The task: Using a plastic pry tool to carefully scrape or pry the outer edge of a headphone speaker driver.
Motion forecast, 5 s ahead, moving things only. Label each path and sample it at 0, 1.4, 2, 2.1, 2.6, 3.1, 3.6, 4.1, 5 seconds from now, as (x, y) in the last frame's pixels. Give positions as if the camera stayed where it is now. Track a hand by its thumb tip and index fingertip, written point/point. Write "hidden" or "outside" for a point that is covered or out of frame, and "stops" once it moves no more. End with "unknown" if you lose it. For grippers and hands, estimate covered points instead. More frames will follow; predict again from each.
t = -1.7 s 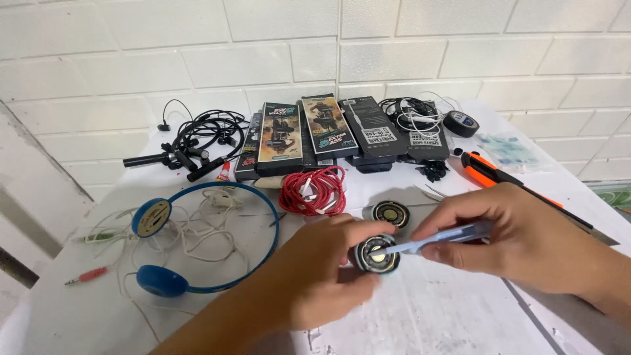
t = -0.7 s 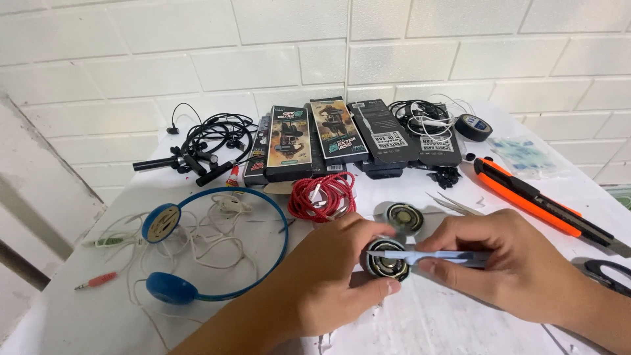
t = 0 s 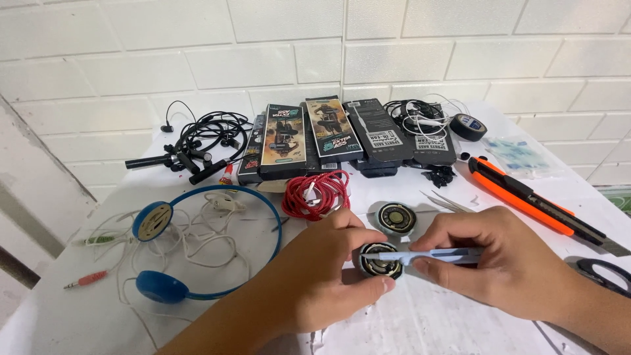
light blue plastic pry tool: (426, 255) (426, 258) (425, 257) (425, 260) (427, 260) (426, 261) (427, 262) (431, 258) (464, 243)
left hand: (389, 286)/(386, 240) (394, 291)/(388, 241) (393, 290)/(386, 240) (393, 291)/(386, 240) (394, 291)/(387, 240) (394, 292)/(387, 241) (397, 294)/(386, 246) (403, 306)/(368, 262) (376, 292)/(394, 239)
right hand: (414, 268)/(412, 268) (412, 271)/(408, 268) (411, 270)/(409, 269) (411, 273)/(410, 270) (415, 272)/(416, 273) (414, 273)/(413, 271) (415, 274)/(417, 273) (418, 274)/(416, 271) (450, 265)/(443, 245)

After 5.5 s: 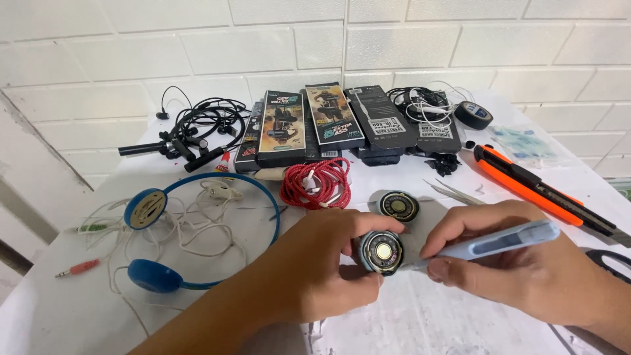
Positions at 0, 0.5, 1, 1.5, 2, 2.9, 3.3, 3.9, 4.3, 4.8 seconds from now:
round headphone speaker driver: (382, 251) (381, 251) (382, 252) (381, 253) (382, 252) (393, 256) (403, 261) (401, 264) stops
light blue plastic pry tool: (483, 247) (468, 258) (476, 249) (482, 238) (487, 247) (491, 237) (514, 234) (496, 225) (486, 222) (480, 223)
left hand: (376, 280)/(405, 229) (379, 280)/(401, 225) (376, 279)/(402, 232) (380, 281)/(400, 227) (384, 282)/(393, 222) (404, 289)/(404, 232) (413, 292)/(421, 243) (407, 294)/(423, 257) (409, 297)/(421, 261) (409, 297)/(418, 266)
right hand: (431, 270)/(425, 267) (419, 280)/(404, 275) (429, 265)/(424, 270) (431, 249)/(413, 254) (430, 252)/(408, 248) (431, 249)/(411, 244) (442, 238)/(435, 250) (435, 233)/(425, 249) (431, 231)/(420, 249) (427, 232)/(420, 252)

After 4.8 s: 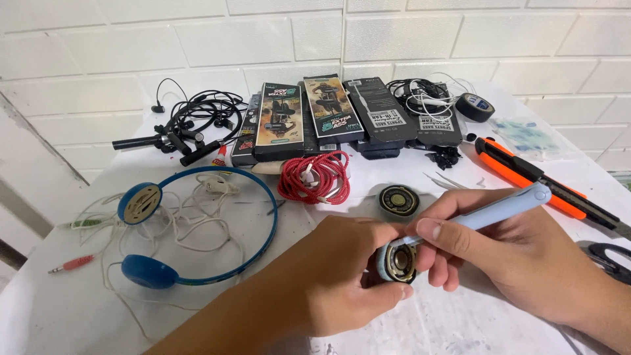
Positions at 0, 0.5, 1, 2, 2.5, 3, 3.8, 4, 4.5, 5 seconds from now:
light blue plastic pry tool: (479, 217) (472, 231) (471, 239) (481, 240) (490, 225) (479, 224) (477, 232) (492, 220) (489, 238) (492, 240)
left hand: (406, 293)/(416, 262) (399, 284)/(412, 286) (409, 290)/(431, 221) (414, 298)/(405, 258) (405, 293)/(411, 232) (390, 279)/(408, 221) (406, 288)/(411, 227) (408, 291)/(414, 236) (409, 294)/(412, 231) (411, 292)/(418, 235)
right hand: (425, 227)/(418, 247) (408, 246)/(410, 278) (407, 256)/(408, 282) (423, 265)/(423, 286) (428, 242)/(438, 269) (448, 222)/(439, 236) (449, 234)/(422, 251) (455, 228)/(447, 248) (434, 255)/(425, 267) (428, 256)/(426, 283)

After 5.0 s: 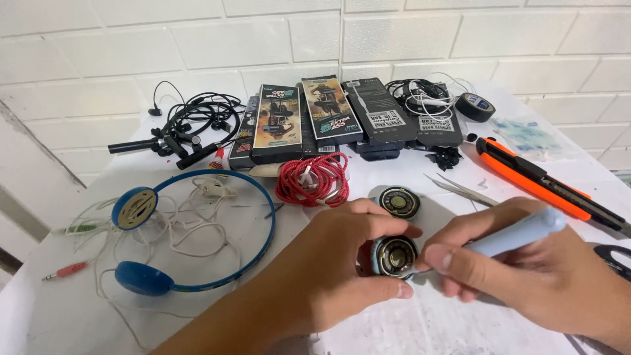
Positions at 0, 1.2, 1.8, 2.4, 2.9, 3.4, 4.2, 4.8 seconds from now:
light blue plastic pry tool: (495, 243) (504, 255) (495, 244) (479, 221) (463, 232) (450, 244) (450, 247) (448, 253)
left hand: (412, 297)/(419, 237) (411, 296)/(419, 236) (410, 295)/(418, 247) (406, 289)/(418, 233) (399, 283)/(411, 229) (397, 281)/(410, 232) (405, 287)/(407, 233) (404, 286)/(407, 232)
right hand: (429, 259)/(428, 287) (433, 254)/(442, 278) (427, 252)/(418, 253) (426, 262)/(428, 256) (444, 252)/(429, 243) (442, 260)/(435, 255) (438, 259)/(434, 261) (438, 266)/(440, 268)

